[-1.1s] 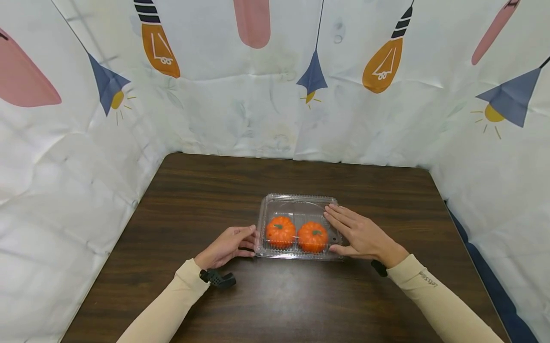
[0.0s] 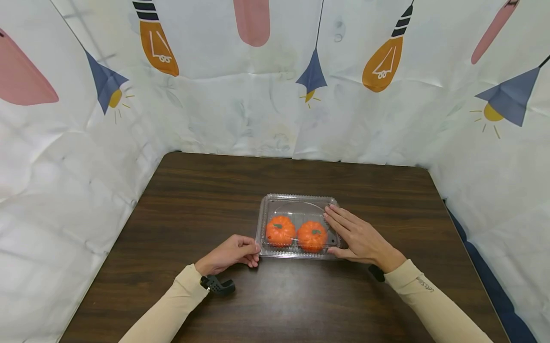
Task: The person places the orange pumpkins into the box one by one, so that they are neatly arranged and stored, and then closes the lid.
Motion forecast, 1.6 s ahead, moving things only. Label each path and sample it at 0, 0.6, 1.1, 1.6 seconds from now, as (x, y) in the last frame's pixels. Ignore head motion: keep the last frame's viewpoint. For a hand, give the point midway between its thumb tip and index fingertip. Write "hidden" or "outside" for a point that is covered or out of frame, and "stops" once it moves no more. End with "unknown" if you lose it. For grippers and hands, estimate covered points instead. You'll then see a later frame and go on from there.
right hand: (320, 235) (337, 222) (340, 246) (330, 263)

